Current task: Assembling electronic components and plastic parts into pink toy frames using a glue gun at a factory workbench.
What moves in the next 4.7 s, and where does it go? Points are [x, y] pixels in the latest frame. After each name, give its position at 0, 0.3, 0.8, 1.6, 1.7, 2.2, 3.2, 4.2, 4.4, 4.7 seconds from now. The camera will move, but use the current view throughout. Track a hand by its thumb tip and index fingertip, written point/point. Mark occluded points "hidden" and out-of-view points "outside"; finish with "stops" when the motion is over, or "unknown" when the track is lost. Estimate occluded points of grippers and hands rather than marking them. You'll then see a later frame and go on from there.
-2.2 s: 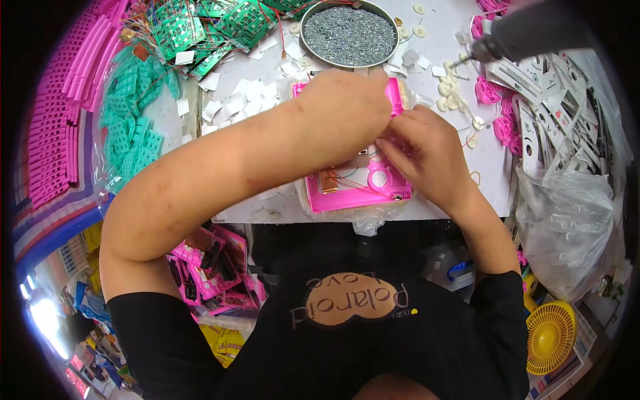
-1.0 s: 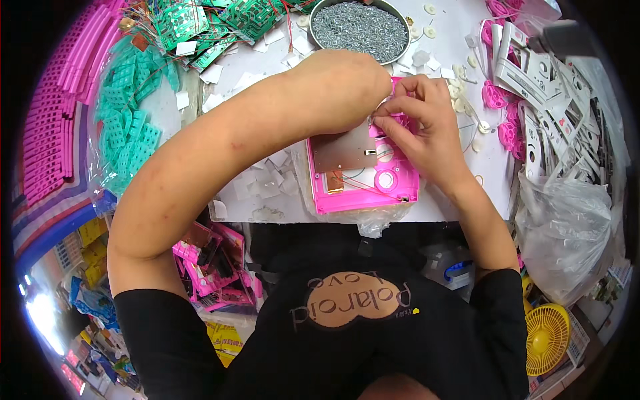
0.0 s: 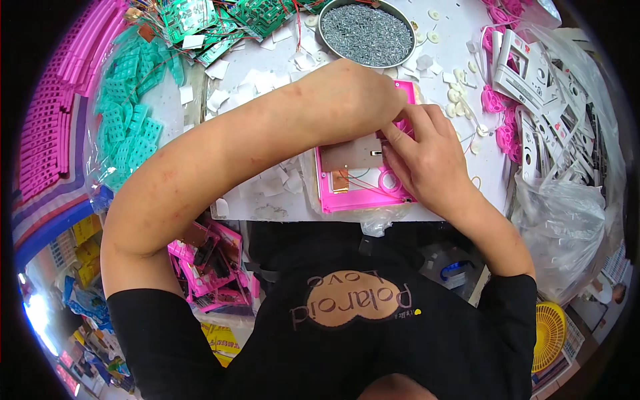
dark grey electric screwdriver: [551, 55] [551, 55] [551, 55] outside outside [524, 2] [560, 42] stops
left hand: [376, 109]/[377, 104] [356, 118]/[372, 104] [344, 130]/[365, 115] unknown
right hand: [389, 144]/[381, 117] [396, 154]/[389, 130] [391, 150]/[386, 124] outside outside outside [349, 118]/[346, 88] outside outside outside

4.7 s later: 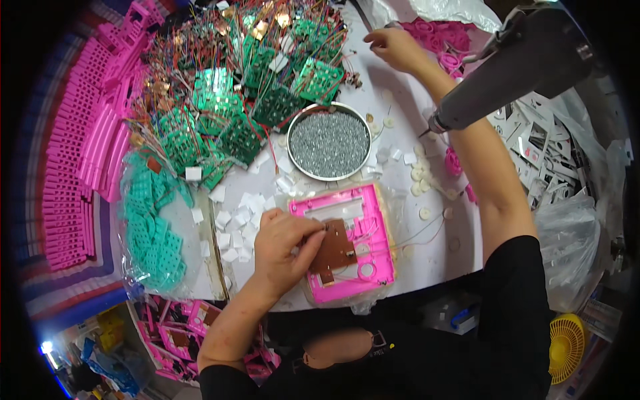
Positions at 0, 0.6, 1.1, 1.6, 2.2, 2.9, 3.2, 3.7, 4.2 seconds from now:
dark grey electric screwdriver: [510, 72] [510, 72] [510, 72] [510, 72] [510, 72] [510, 72] [510, 72] [510, 72] [443, 77]
black plastic module: hidden [388, 47] [421, 208] [339, 231] [345, 239] [342, 242] [339, 246] [340, 247] [347, 238]
left hand: [317, 233]/[318, 230] [315, 233]/[314, 229] [305, 221]/[302, 214] [306, 228]/[307, 222] [318, 238]/[322, 231] [321, 247]/[319, 242] [323, 237]/[314, 238] [325, 231]/[316, 224] [332, 142]/[324, 141]
right hand: [370, 48]/[364, 39] [393, 49]/[401, 44] [427, 179]/[402, 183] [355, 255]/[334, 218] [359, 256]/[337, 227] [361, 256]/[341, 238] [361, 256]/[343, 237] [355, 258]/[338, 232] [442, 36]/outside

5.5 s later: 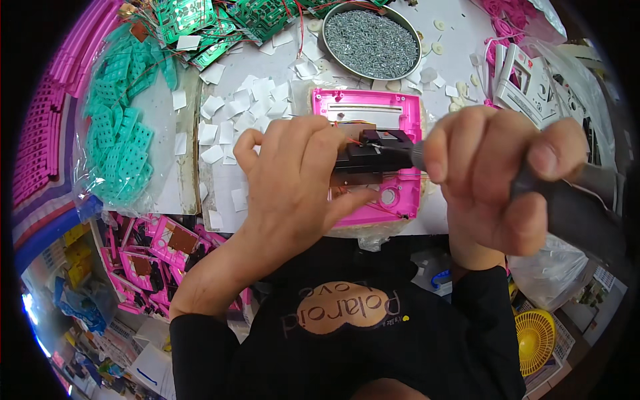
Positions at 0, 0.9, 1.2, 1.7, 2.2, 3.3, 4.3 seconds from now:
dark grey electric screwdriver: [555, 205] [561, 185] [563, 178] [551, 207] [545, 212] [593, 86] [593, 86]
black plastic module: [372, 154] [383, 152] [372, 153] [373, 157] [373, 155] [378, 155] [363, 107]
left hand: [359, 182]/[353, 140] [358, 158]/[360, 149] [361, 172]/[357, 145] [359, 181]/[353, 144] [359, 178]/[352, 142] [358, 181]/[355, 134] [349, 165]/[356, 117]
right hand: [528, 241]/[548, 161] [557, 239]/[576, 151] [561, 212]/[576, 133] [473, 207]/[489, 132] [446, 197]/[468, 130] [390, 174]/[386, 119] [391, 121]/[395, 102]

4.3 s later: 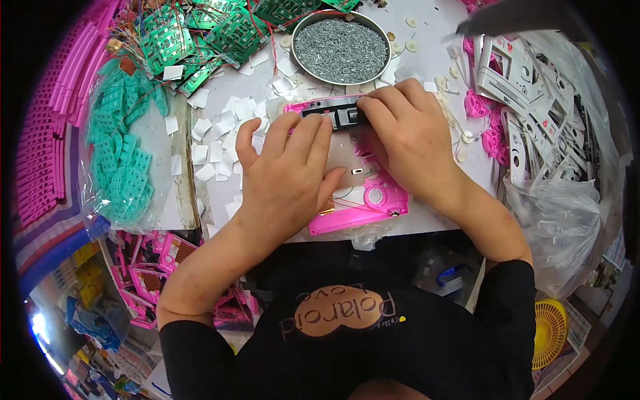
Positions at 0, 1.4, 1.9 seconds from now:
dark grey electric screwdriver: [525, 17] [552, 133] [518, 74]
black plastic module: [338, 115] [365, 112] [358, 115]
left hand: [331, 172]/[331, 126] [366, 140]/[366, 135] [351, 132]/[351, 109]
right hand: [368, 125]/[368, 106] [542, 166]/[524, 52] [436, 63]/[427, 28]

